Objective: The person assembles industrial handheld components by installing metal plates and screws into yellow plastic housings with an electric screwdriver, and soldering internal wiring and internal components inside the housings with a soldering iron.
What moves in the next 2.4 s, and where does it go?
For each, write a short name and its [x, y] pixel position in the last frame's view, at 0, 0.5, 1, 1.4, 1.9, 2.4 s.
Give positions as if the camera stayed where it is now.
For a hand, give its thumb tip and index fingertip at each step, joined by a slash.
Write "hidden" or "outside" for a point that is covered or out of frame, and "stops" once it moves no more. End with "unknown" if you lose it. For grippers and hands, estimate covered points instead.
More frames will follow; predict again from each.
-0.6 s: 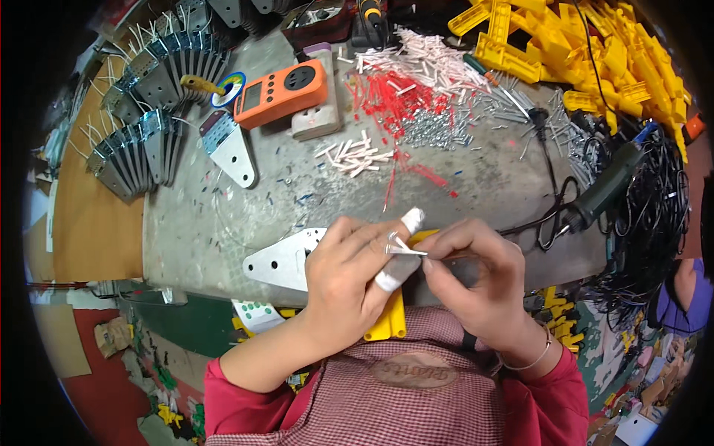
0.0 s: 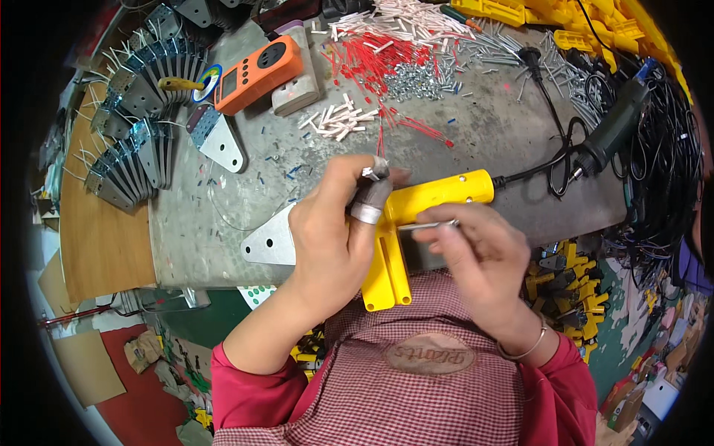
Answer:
dark green electric screwdriver: [614, 126] [614, 126] [625, 113] [644, 144] [523, 98] [562, 153]
left hand: [374, 184]/[375, 171] [399, 214]/[425, 175] [406, 230]/[429, 189] [408, 215]/[402, 192] [434, 230]/[428, 181] [437, 211]/[440, 188]
right hand: [441, 227]/[432, 213] [411, 248]/[417, 237] [605, 133]/[650, 126] unknown

